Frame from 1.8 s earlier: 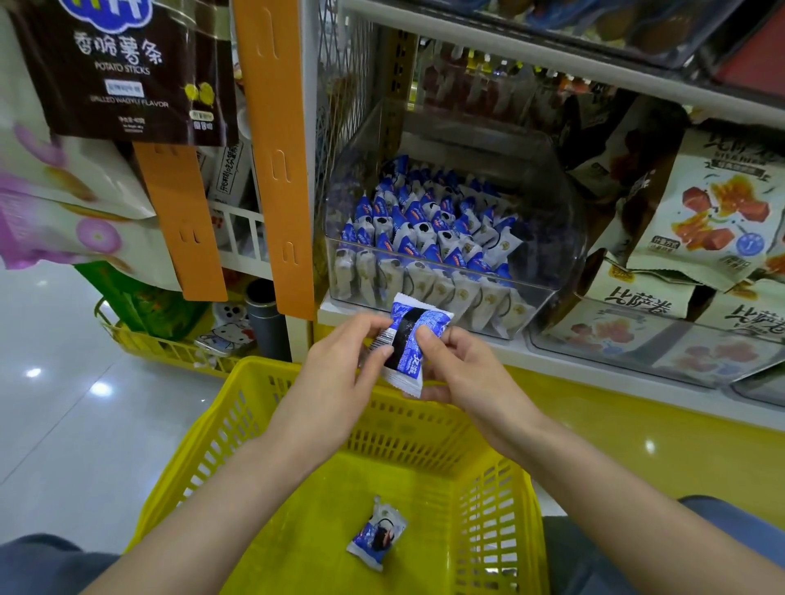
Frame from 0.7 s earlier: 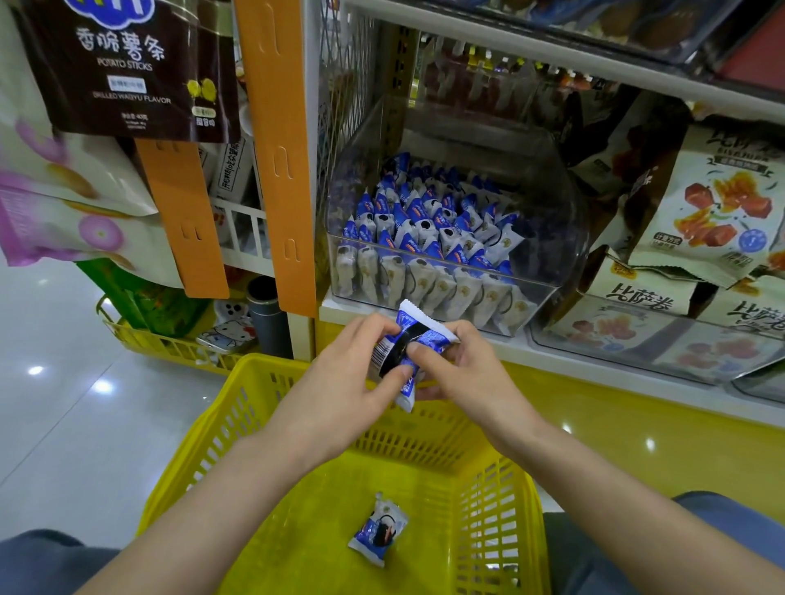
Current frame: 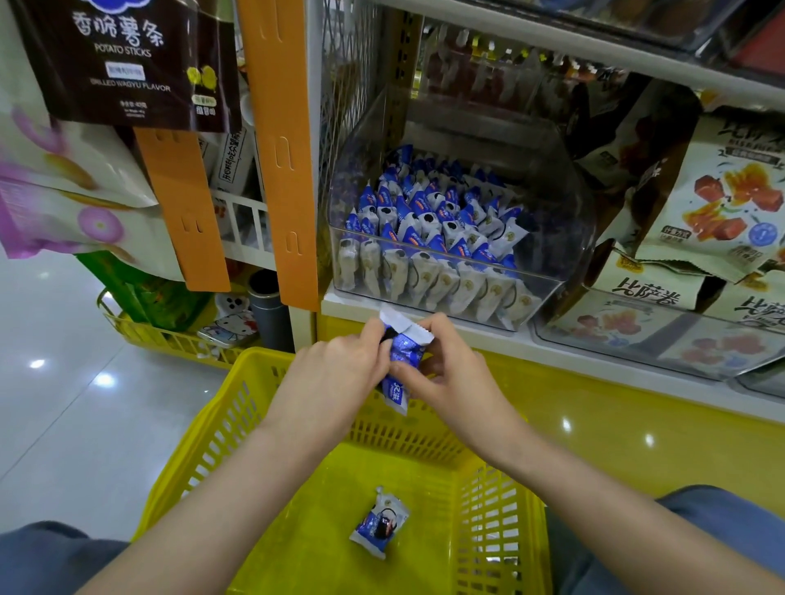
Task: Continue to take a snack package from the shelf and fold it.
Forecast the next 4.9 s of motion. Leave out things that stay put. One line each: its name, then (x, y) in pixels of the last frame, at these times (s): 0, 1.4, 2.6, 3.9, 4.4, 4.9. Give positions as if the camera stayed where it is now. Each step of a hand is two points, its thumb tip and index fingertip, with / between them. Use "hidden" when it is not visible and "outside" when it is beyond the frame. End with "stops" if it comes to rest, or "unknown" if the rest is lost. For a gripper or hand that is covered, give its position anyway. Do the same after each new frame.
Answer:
blue and white cookie packet: (401, 357) (379, 332) (508, 226) hidden hidden hidden
blue and white cookie packet: hidden hidden hidden (389, 173) (414, 133) (403, 344)
left hand: (393, 335)/(378, 333) (357, 283)/(395, 309) (414, 237)/(407, 240) (391, 235)/(387, 250) (389, 235)/(402, 230) (412, 310)/(417, 307)
right hand: (384, 362)/(400, 342) (387, 359)/(393, 327) (497, 220)/(507, 207) (373, 182)/(392, 181) (419, 107)/(435, 100) (421, 312)/(408, 314)

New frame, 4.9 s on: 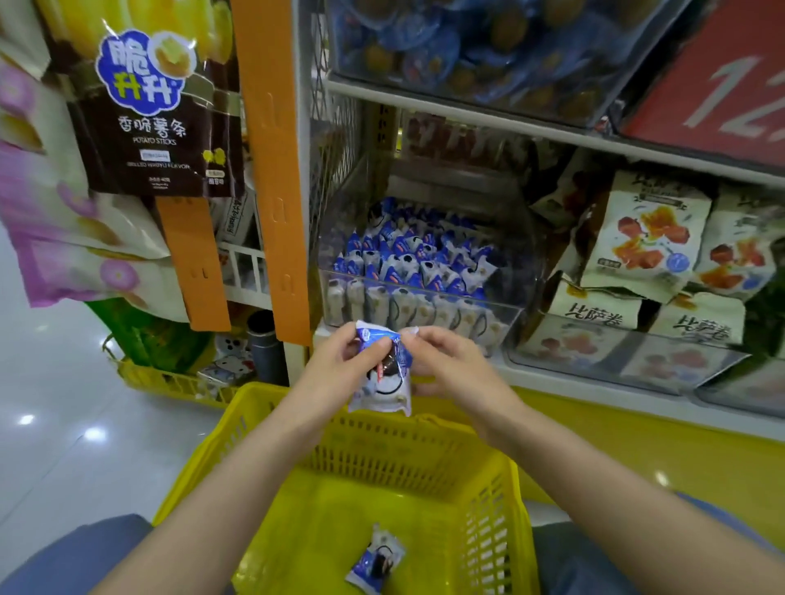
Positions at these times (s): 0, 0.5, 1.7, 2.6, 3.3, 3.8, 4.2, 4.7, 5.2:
blue and white cookie packet: (383, 368) (373, 398) (374, 406) (392, 354) (386, 358) (380, 368) (371, 389) (385, 374) (383, 372)
left hand: (389, 338)/(395, 336) (376, 355)/(386, 371) (373, 367)/(373, 384) (350, 343)/(382, 371) (378, 360)/(368, 330) (362, 369)/(376, 348) (358, 360)/(357, 370) (371, 376)/(377, 354) (366, 357)/(384, 359)
right hand: (396, 339)/(387, 342) (385, 370)/(390, 370) (370, 383)/(376, 353) (401, 346)/(401, 346) (391, 349)/(375, 358) (366, 372)/(379, 340) (355, 396)/(358, 359) (377, 373)/(370, 349) (353, 403)/(381, 344)

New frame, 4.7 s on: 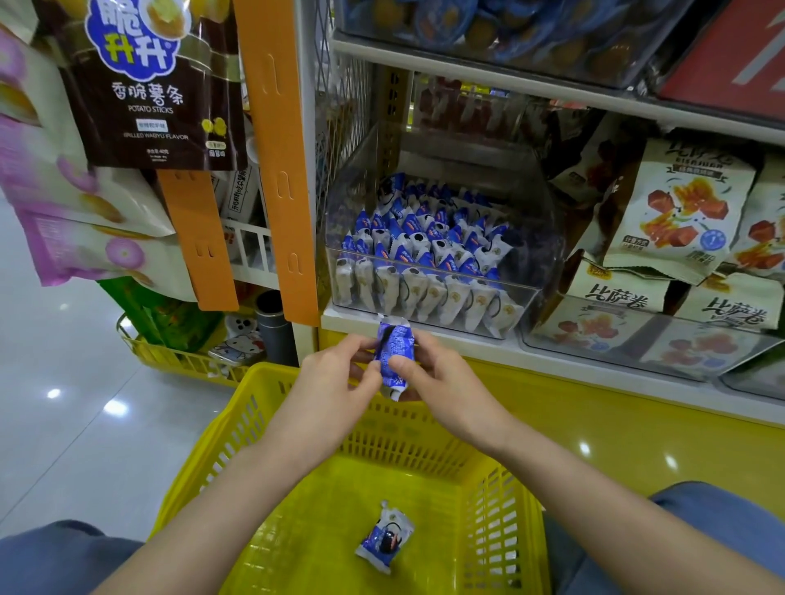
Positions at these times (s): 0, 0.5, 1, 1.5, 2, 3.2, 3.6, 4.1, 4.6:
blue and white cookie packet: (395, 356) (393, 354) (400, 352) (350, 276) (314, 248) hidden (390, 219) (391, 189) (380, 190)
blue and white cookie packet: hidden hidden hidden hidden (390, 195) (332, 293) (318, 280) (312, 260) (320, 263)
left hand: (380, 357)/(387, 335) (375, 339)/(393, 340) (384, 329)/(397, 338) (350, 279)/(342, 265) (314, 245)/(304, 230) (347, 282)/(353, 265) (326, 263)/(333, 252) (319, 246)/(324, 234) (324, 247)/(326, 237)
right hand: (386, 355)/(379, 330) (362, 385)/(391, 325) (400, 328)/(406, 323) (400, 213)/(388, 215) (383, 207)/(401, 204) (373, 258)/(368, 239) (393, 202)/(388, 211) (380, 189)/(396, 195) (373, 185)/(390, 205)

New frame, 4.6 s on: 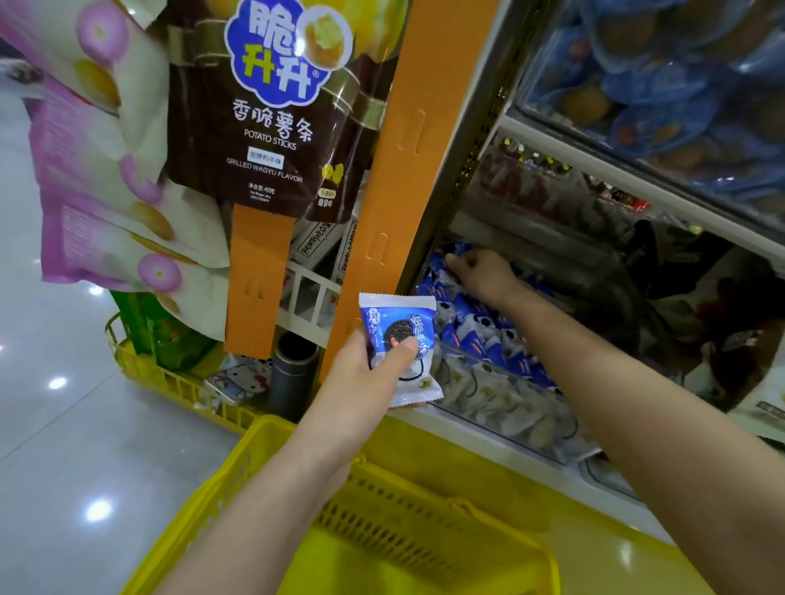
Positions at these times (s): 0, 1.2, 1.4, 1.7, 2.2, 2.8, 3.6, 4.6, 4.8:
blue and white cookie packet: (400, 348) (460, 482) (481, 422) (480, 424) (471, 472) (486, 437) (475, 437) (468, 459) (453, 466)
left hand: (412, 333)/(410, 317) (470, 427)/(469, 430) (473, 449)/(456, 410) (454, 407)/(460, 393) (461, 431)/(478, 448) (452, 429)/(460, 436) (470, 438)/(460, 394) (460, 444)/(467, 417) (451, 441)/(450, 422)
right hand: (447, 253)/(464, 280) (480, 436)/(481, 446) (520, 409)/(510, 415) (490, 438)/(491, 410) (471, 440)/(473, 418) (507, 414)/(510, 422) (480, 433)/(473, 424) (459, 445)/(466, 438) (451, 453)/(451, 443)

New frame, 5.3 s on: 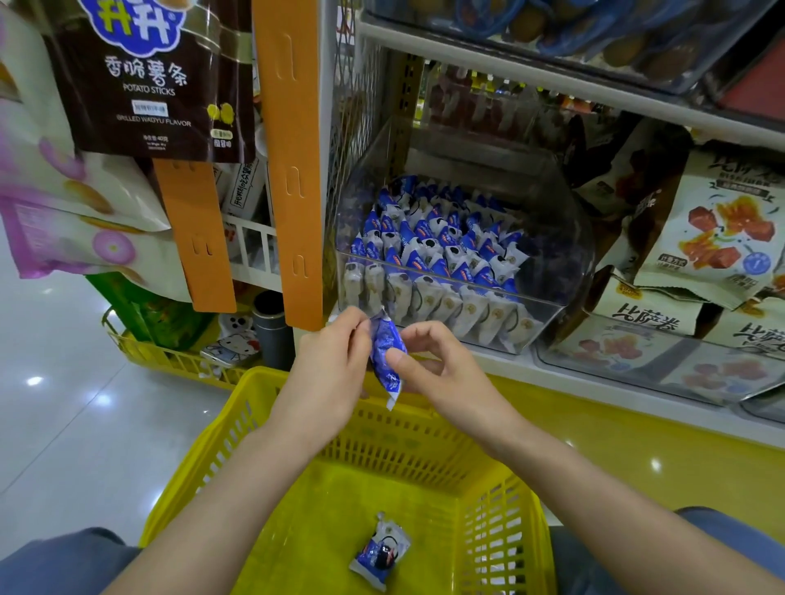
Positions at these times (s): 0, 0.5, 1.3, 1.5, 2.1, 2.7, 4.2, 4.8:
blue and white cookie packet: (386, 356) (392, 339) (334, 257) (334, 253) (339, 268) (353, 293) (417, 178) (417, 200)
blue and white cookie packet: hidden hidden hidden hidden (433, 213) (420, 211) (333, 268) (340, 263)
left hand: (369, 314)/(379, 339) (385, 323)/(405, 314) (332, 252)/(340, 245) (331, 245)/(340, 242) (337, 261)/(343, 252) (351, 279)/(356, 275) (345, 246)/(355, 246) (345, 236)/(349, 235)
right hand: (383, 350)/(390, 337) (376, 360)/(387, 321) (432, 195)/(432, 186) (424, 206)/(437, 219) (427, 213)/(434, 219) (433, 202)/(429, 208) (412, 181)/(424, 169) (410, 211)/(430, 201)

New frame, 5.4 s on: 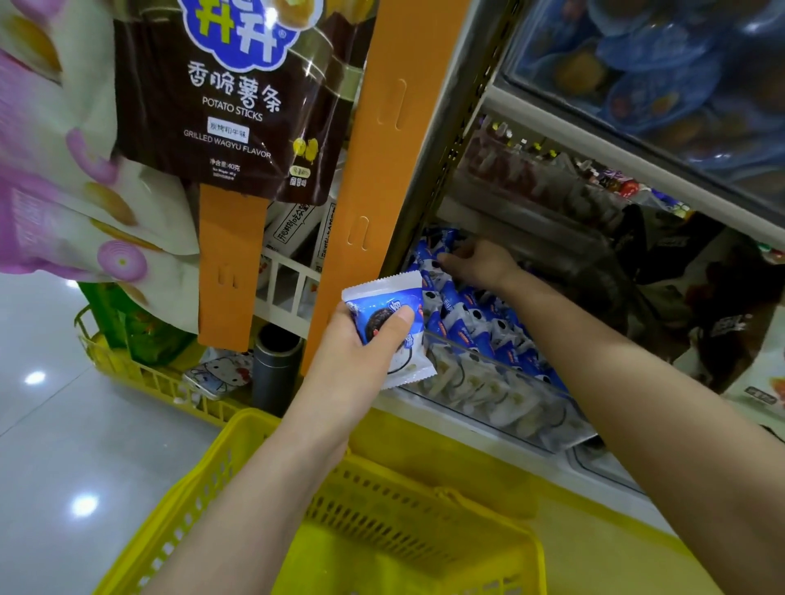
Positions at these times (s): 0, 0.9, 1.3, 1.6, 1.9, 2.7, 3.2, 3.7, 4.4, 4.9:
blue and white cookie packet: (390, 330) (440, 455) (484, 402) (459, 413) (462, 461) (509, 388) (460, 394) (471, 408) (476, 424) (479, 436)
left hand: (408, 305)/(399, 291) (442, 395)/(444, 416) (479, 430)/(464, 408) (419, 377)/(437, 390) (453, 405)/(464, 432) (444, 397)/(471, 431) (459, 393)/(480, 379) (483, 423)/(472, 377) (448, 425)/(466, 376) (472, 421)/(470, 392)
right hand: (436, 254)/(451, 275) (455, 410)/(457, 418) (524, 387)/(523, 398) (473, 442)/(468, 421) (462, 434)/(454, 412) (541, 382)/(539, 383) (482, 412)/(493, 379) (481, 414)/(461, 404) (463, 421)/(489, 408) (459, 431)/(476, 410)

